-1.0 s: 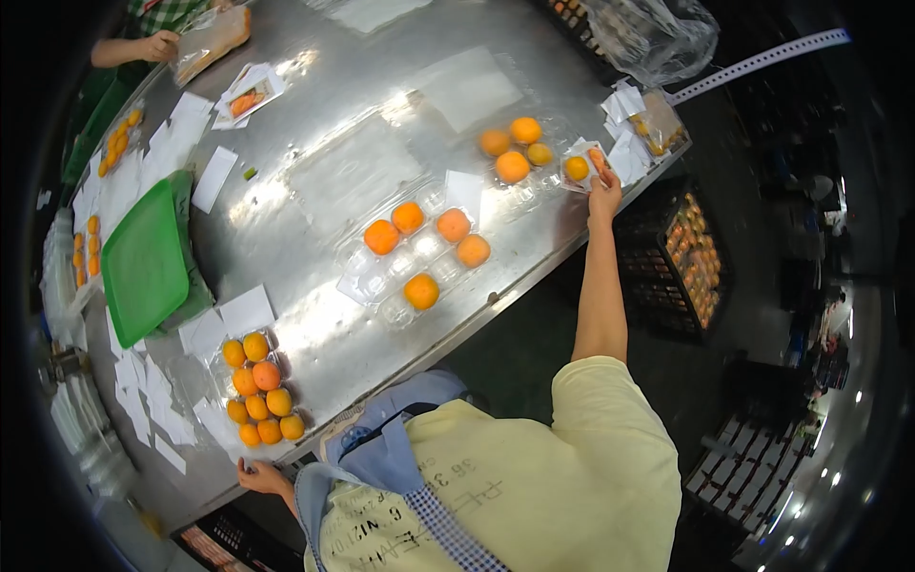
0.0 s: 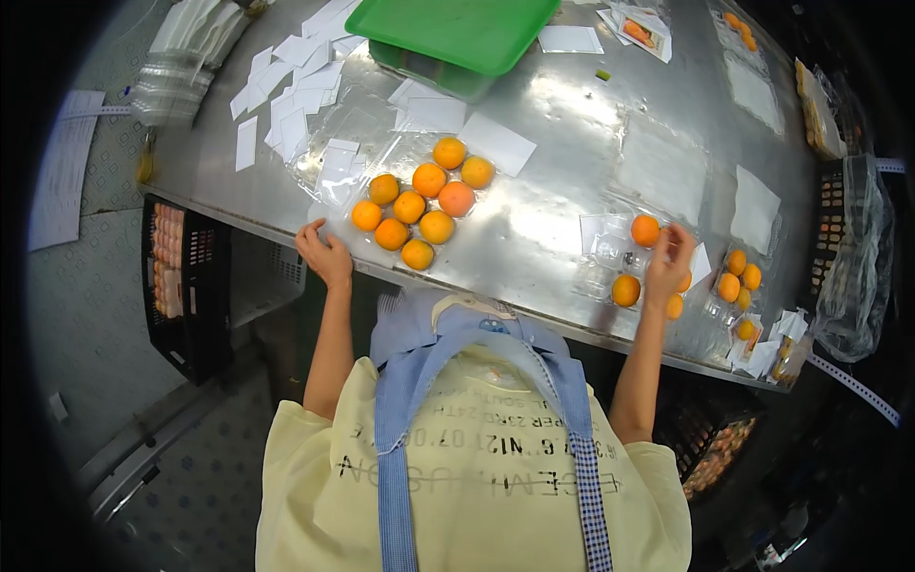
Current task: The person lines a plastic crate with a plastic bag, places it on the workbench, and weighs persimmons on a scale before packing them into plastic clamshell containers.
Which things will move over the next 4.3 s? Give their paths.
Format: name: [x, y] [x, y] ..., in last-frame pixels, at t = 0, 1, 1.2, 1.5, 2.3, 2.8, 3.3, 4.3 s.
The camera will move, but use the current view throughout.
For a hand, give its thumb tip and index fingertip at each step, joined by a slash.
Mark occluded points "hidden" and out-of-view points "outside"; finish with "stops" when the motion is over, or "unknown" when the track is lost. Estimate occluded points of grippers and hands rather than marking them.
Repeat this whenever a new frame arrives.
yellow-green persimmon: [383, 189] [373, 186] [409, 175] [511, 196] [740, 325] [732, 321] [733, 320] hidden
right hand: [665, 235]/[671, 226] [377, 196]/[370, 171] [407, 187]/[406, 160] [507, 222]/[516, 172] [733, 322]/[749, 329] [728, 320]/[739, 326] [728, 320]/[740, 327] [732, 316]/[740, 315]

